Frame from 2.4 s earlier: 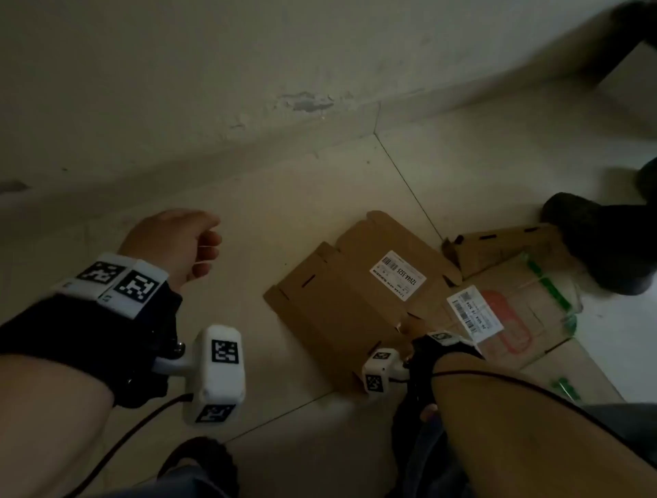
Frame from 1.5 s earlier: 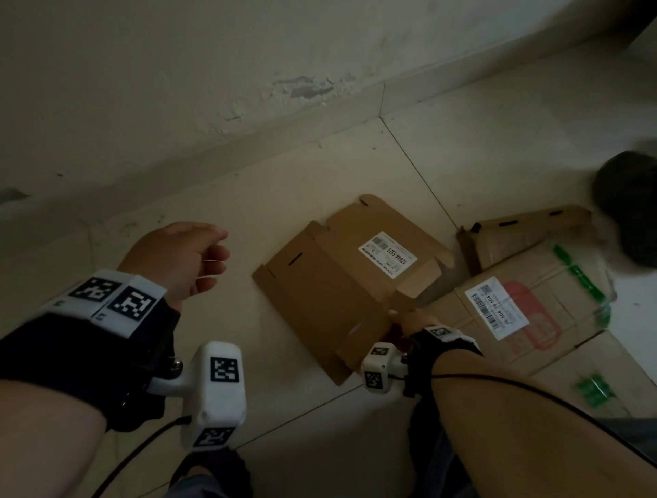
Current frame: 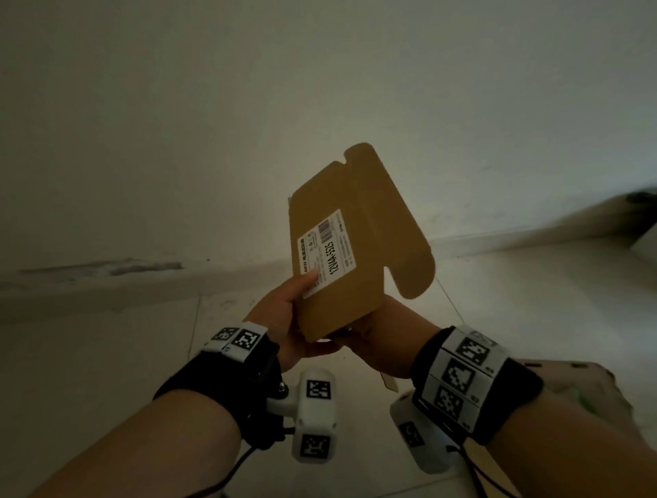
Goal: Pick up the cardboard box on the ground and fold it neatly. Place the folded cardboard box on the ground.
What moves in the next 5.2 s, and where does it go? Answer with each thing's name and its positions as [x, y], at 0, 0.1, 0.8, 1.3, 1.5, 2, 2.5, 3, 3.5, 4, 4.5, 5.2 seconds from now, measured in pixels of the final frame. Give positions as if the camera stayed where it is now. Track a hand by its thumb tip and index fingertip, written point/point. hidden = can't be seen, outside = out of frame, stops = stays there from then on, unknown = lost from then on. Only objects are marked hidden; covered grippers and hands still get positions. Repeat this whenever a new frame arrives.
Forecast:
small brown cardboard box with white barcode label: [349, 246] [342, 242] [314, 235] [271, 217] [284, 209] [297, 239] [281, 250] [306, 287] [320, 307] [317, 302] stops
left hand: [323, 273]/[332, 281] [320, 268]/[332, 279] [293, 257]/[304, 257] [284, 254]/[282, 253] [295, 254]/[294, 247] [259, 248]/[262, 252] [253, 260]/[250, 272] [273, 304]/[270, 306] [280, 322]/[280, 319] [292, 316]/[293, 313] [337, 283]/[340, 283] [426, 317]/[428, 317]
right hand: [329, 323]/[305, 302] [335, 339]/[302, 325] [319, 345]/[301, 303] [355, 282]/[385, 272] [344, 278]/[348, 280] [358, 280]/[358, 262] [343, 278]/[347, 279] [346, 310]/[354, 309] [350, 324]/[355, 326] [350, 323]/[355, 325] [408, 293]/[406, 300] [487, 389]/[489, 378]

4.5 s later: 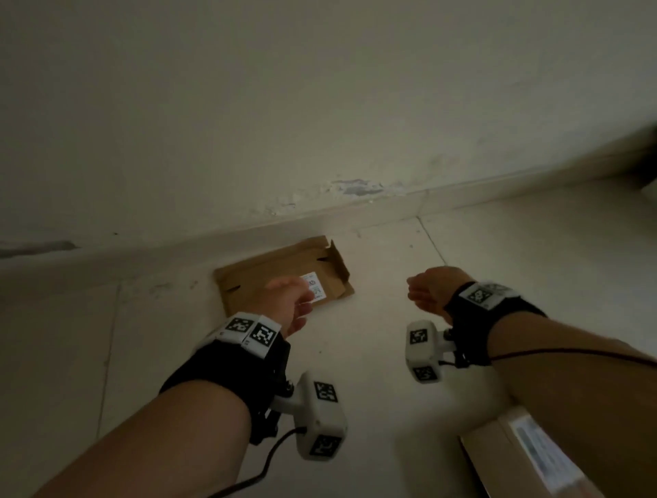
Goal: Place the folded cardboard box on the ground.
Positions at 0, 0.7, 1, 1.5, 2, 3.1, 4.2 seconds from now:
cardboard box with green tape and red print: [518, 457] [518, 457] [518, 457] outside outside outside [226, 361]
left hand: [307, 281]/[312, 283] [446, 332]/[449, 331] [430, 328]/[432, 324] [436, 334]/[435, 330] [444, 331]/[452, 331] [301, 447]/[255, 351] [253, 390]/[281, 302]
right hand: [409, 279]/[405, 287] [510, 401]/[506, 379] [500, 432]/[484, 396] [524, 426]/[505, 395] [569, 353]/[545, 342] [379, 303]/[356, 281] [369, 315]/[357, 293]

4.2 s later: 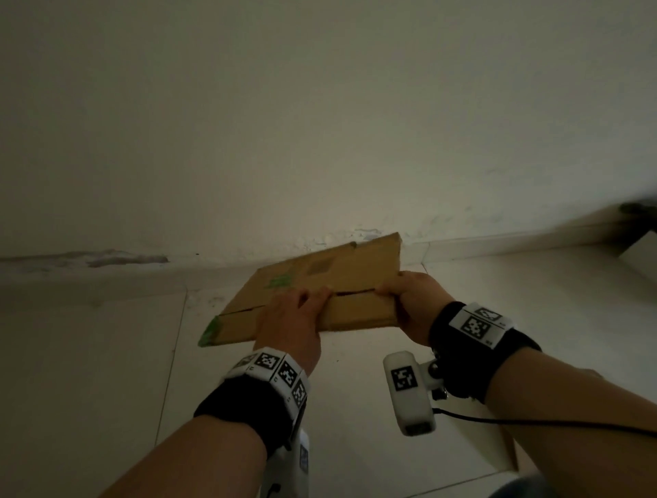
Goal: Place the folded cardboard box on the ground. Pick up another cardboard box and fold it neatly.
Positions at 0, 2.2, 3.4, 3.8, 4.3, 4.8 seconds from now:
cardboard box with green tape and red print: [313, 287] [312, 300] [282, 302] stops
left hand: [312, 324]/[329, 281] [279, 333]/[271, 321] [328, 330]/[317, 315] [382, 342]/[374, 326] [392, 348]/[385, 332] [389, 348]/[382, 334]
right hand: [376, 287]/[370, 281] [361, 303]/[365, 310] [422, 347]/[434, 339] [480, 381]/[487, 372] [502, 381]/[508, 369] [504, 365]/[534, 368]

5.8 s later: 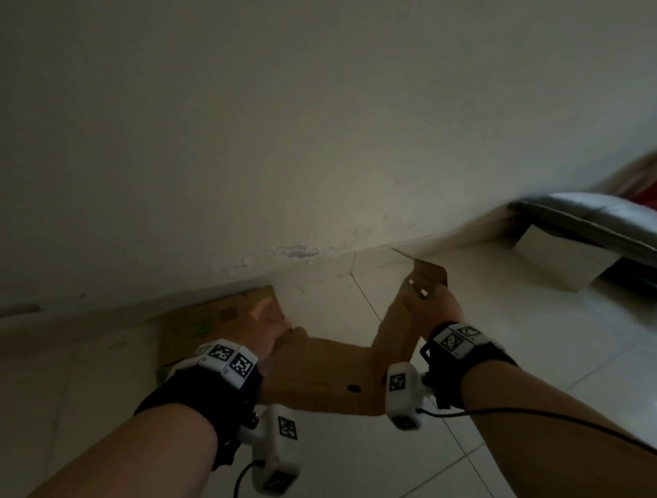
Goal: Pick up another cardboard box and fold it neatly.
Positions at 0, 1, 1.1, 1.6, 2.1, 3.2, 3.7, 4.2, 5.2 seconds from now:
torn cardboard box with printed text and slots: [354, 365] [238, 303] [241, 297] [255, 274] [265, 260] [249, 274] [254, 271] [243, 251] [200, 287]
left hand: [298, 315]/[273, 294] [212, 395]/[224, 422] [222, 386]/[219, 404] [211, 336]/[206, 326] [219, 336]/[198, 298] [218, 351]/[150, 288] [210, 361]/[146, 288] [194, 298]/[153, 285] [154, 330]/[151, 323]
right hand: [401, 292]/[414, 288] [401, 256]/[369, 257] [400, 254]/[371, 253] [374, 265]/[369, 275] [350, 274]/[339, 260] [341, 283]/[334, 279] [317, 310]/[315, 310] [295, 322]/[312, 297] [292, 304]/[305, 311]

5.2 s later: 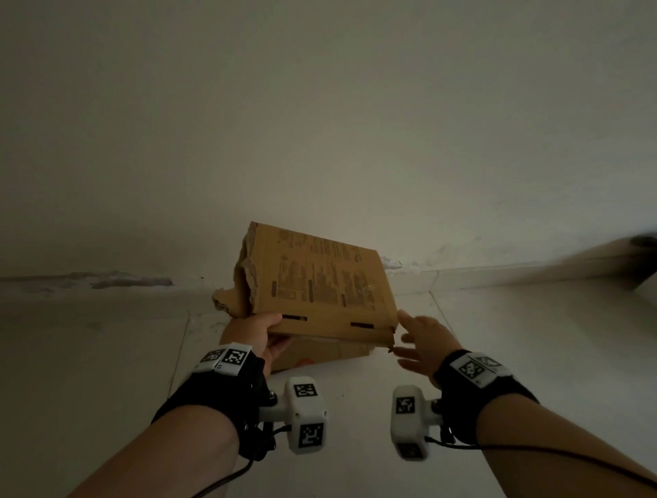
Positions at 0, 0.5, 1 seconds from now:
torn cardboard box with printed text and slots: [316, 284] [306, 307] [315, 317]
left hand: [282, 315]/[279, 309] [277, 340]/[276, 329] [282, 356]/[270, 356]
right hand: [395, 313]/[403, 322] [364, 337]/[362, 341] [359, 335]/[365, 336]

